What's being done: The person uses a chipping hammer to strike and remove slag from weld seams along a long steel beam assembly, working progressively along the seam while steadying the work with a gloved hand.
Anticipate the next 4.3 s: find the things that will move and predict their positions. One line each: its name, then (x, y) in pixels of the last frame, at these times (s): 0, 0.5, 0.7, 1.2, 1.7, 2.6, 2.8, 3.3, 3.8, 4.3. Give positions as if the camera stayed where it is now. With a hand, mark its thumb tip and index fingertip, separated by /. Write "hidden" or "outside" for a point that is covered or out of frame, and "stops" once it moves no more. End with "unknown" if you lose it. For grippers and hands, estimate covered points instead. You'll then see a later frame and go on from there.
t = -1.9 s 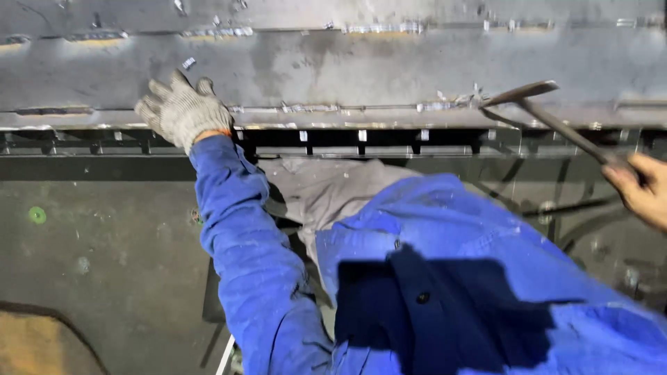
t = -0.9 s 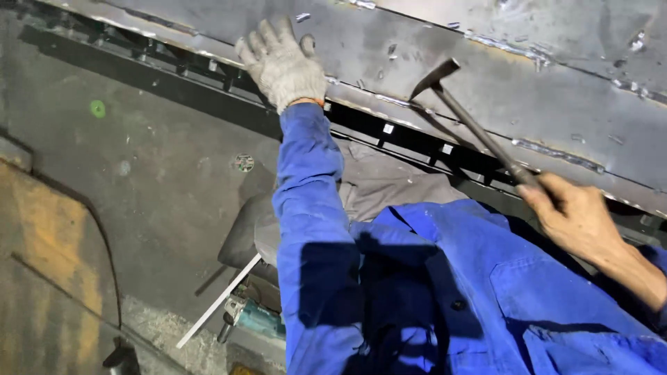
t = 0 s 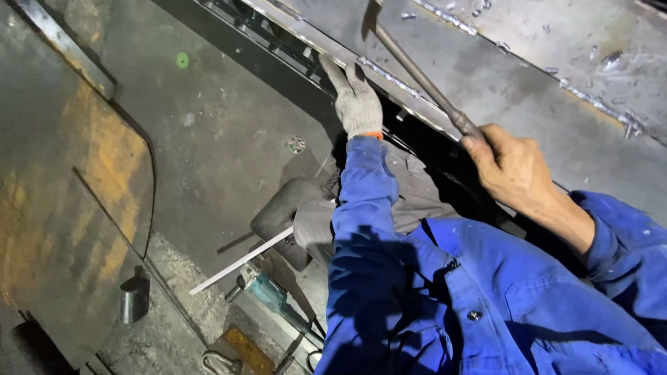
metal chipping hammer: (417, 75) (375, 53) (314, 9) (290, 14) outside outside outside outside outside outside
left hand: (351, 65)/(316, 56) (341, 66)/(314, 63) (342, 67)/(315, 71) (351, 76)/(318, 78) (330, 76)/(306, 84) (325, 80)/(299, 83) (341, 88)/(313, 92) (340, 85)/(318, 91) (336, 88)/(311, 93) (358, 96)/(321, 95)
right hand: (470, 142)/(478, 142) (432, 102)/(441, 102) (383, 69)/(395, 67) (345, 50)/(362, 54) outside outside outside outside outside/(266, 1) (325, 42)/(341, 46)

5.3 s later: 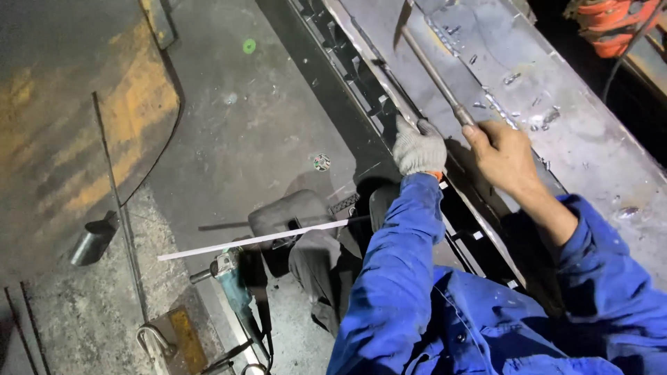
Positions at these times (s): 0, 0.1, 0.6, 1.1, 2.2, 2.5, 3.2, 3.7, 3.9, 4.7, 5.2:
metal chipping hammer: (434, 75) (451, 75) (482, 120) (490, 138) (546, 253) (519, 220) (540, 236) (543, 219) (501, 214) (364, 227) (377, 230)
left hand: (423, 121)/(396, 116) (425, 119)/(396, 111) (426, 111)/(398, 112) (416, 101)/(401, 104) (418, 108)/(405, 107) (432, 117)/(407, 107) (431, 117)/(410, 107) (429, 116)/(415, 108) (420, 125)/(410, 118) (380, 219)/(383, 204) (384, 214)/(389, 202)
right hand: (468, 131)/(476, 137) (476, 141)/(482, 145) (506, 176)/(510, 180) (524, 195)/(528, 199) (585, 329)/(586, 326) (546, 299)/(547, 303) (547, 306)/(535, 320) (532, 275)/(536, 298) (493, 277)/(501, 293) (552, 172)/(573, 144) (533, 174)/(546, 146)

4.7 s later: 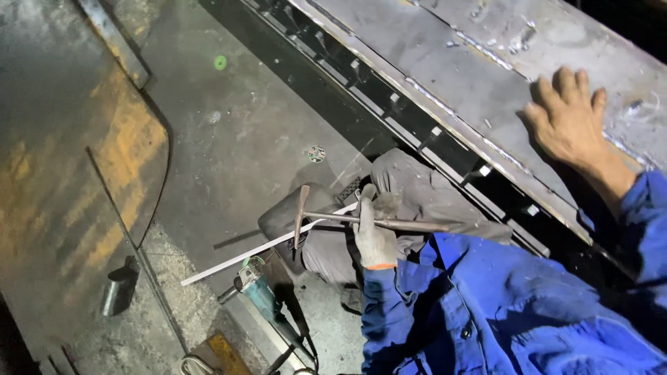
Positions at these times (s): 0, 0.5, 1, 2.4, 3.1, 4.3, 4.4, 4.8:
metal chipping hammer: (360, 220) (373, 219) (379, 224) (579, 75) (575, 66) (574, 65) (571, 61) (587, 59)
left hand: (372, 208)/(373, 193) (375, 203)/(378, 189) (374, 206)/(378, 190) (521, 150)/(505, 118) (518, 147)/(505, 119) stops
right hand: (526, 117)/(539, 85) (509, 124)/(513, 93) (492, 82)/(503, 54) (602, 144)/(614, 140) (608, 126)/(622, 123) (604, 124)/(620, 119) (600, 125)/(616, 122) (599, 127)/(616, 123)

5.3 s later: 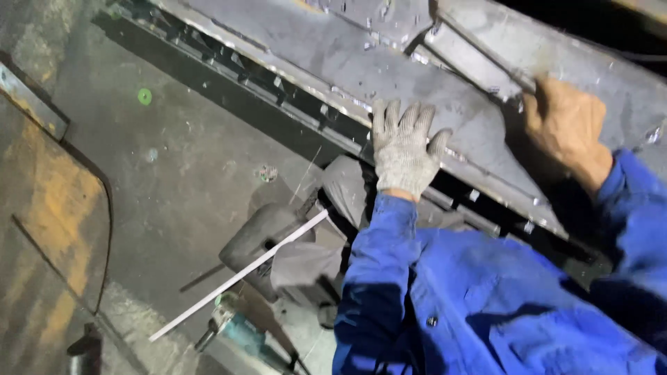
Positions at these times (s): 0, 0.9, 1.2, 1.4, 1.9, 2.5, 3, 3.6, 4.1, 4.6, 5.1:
metal chipping hammer: (483, 49) (491, 47) (493, 46) (487, 37) (491, 34) (488, 45) (509, 34) (514, 34) (481, 40) (435, 15) (450, 5)
right hand: (528, 101)/(540, 90) (535, 101)/(548, 94) (532, 102)/(544, 97) (521, 98)/(535, 95) (525, 97)/(543, 100) (519, 101)/(536, 102) (518, 99)/(533, 102) (521, 93)/(537, 103) (508, 100)/(525, 101) (467, 63)/(482, 62) (469, 59)/(481, 59)

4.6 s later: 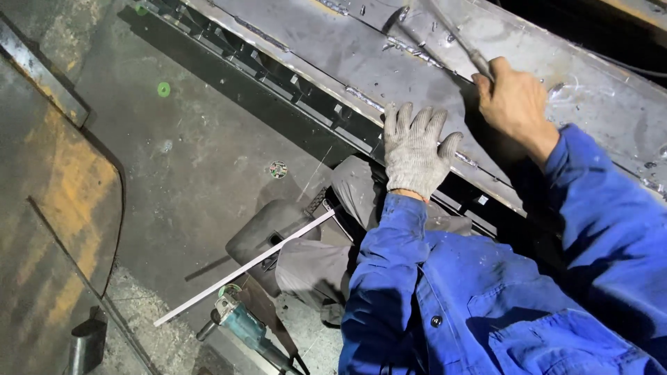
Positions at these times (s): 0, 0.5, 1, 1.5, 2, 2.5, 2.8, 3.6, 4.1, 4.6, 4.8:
metal chipping hammer: (450, 28) (465, 19) (451, 26) (487, 24) (515, 30) (445, 2) (418, 12) (394, 6) outside outside outside
right hand: (480, 75)/(494, 74) (482, 72)/(494, 72) (479, 81)/(489, 83) (515, 84)/(525, 81) (539, 92)/(548, 87) (475, 54)/(483, 46) (451, 58)/(458, 51) (425, 52)/(432, 45) (451, 24)/(460, 19) (473, 19)/(480, 26) (469, 20)/(477, 22)

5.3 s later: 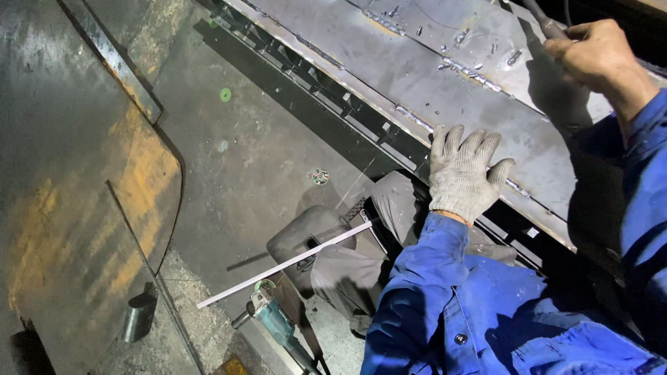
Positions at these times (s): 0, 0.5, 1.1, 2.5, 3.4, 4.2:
metal chipping hammer: (536, 11) (549, 22) (540, 92) (534, 110) (577, 113) outside
left hand: (510, 164)/(496, 136) (510, 166)/(495, 137) (507, 160)/(493, 134) (504, 157)/(492, 134) (506, 162)/(496, 137) (486, 173)/(501, 145)
right hand: (548, 45)/(554, 47) (565, 68)/(574, 61) (583, 142)/(593, 130) (573, 163)/(590, 167) (619, 183)/(636, 171) outside

